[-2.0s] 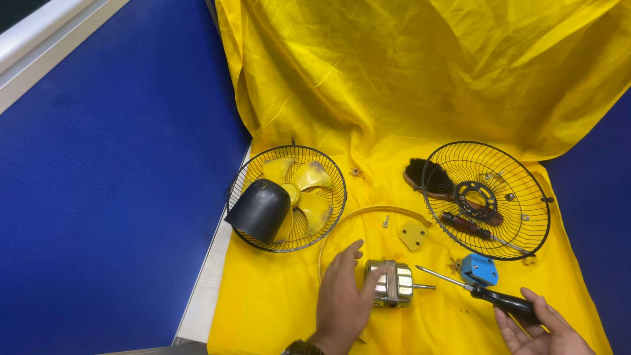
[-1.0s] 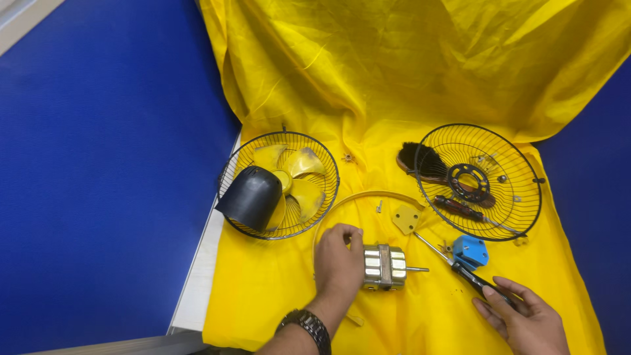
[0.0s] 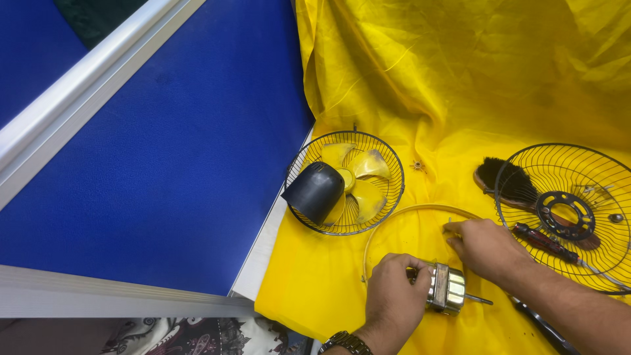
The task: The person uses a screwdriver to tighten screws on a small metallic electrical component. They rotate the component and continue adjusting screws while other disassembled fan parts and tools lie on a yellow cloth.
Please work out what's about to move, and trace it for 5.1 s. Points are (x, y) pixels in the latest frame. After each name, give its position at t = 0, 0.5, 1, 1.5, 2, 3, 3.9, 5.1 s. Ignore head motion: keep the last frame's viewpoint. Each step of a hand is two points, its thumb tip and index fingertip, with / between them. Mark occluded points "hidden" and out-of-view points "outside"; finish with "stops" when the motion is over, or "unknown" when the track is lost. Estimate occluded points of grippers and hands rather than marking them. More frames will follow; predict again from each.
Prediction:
black-handled screwdriver: (523, 308) (523, 308) (523, 308) (523, 308) (523, 308) (523, 308) (523, 308) (542, 316)
small silver screw: (451, 242) (456, 258) (461, 274) (459, 277) (458, 277) (456, 278) hidden hidden
right hand: (452, 243)/(448, 231) (460, 242)/(465, 243) (479, 280)/(472, 271) (470, 282)/(467, 278) (471, 283)/(469, 281) (462, 277)/(465, 274) (494, 291)/(489, 281) (559, 337)/(557, 314)

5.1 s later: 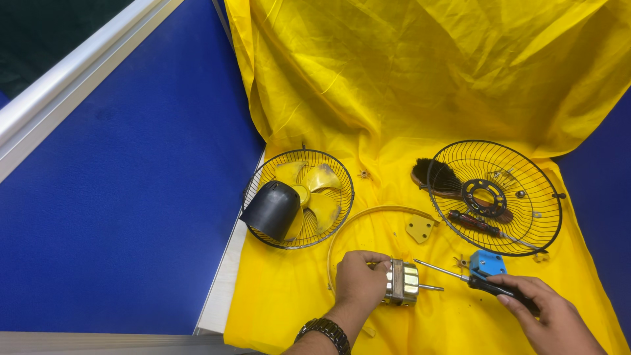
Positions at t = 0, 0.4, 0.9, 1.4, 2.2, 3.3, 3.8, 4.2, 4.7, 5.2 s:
black-handled screwdriver: (478, 282) (476, 287) (473, 283) (472, 276) (475, 260) stops
right hand: (498, 298)/(494, 279) (495, 301)/(488, 282) (493, 304)/(488, 282) (507, 279)/(502, 277) (505, 285)/(505, 270) (507, 285)/(505, 273) (513, 270)/(501, 276) (509, 288)/(506, 276) (516, 271)/(502, 281) (512, 272)/(509, 291)

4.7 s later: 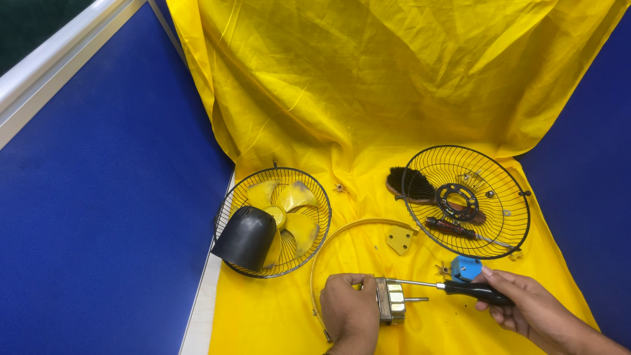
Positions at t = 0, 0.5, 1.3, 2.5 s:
right hand: (489, 275)/(477, 285) (485, 276)/(484, 294) (496, 271)/(478, 280) (511, 272)/(488, 271)

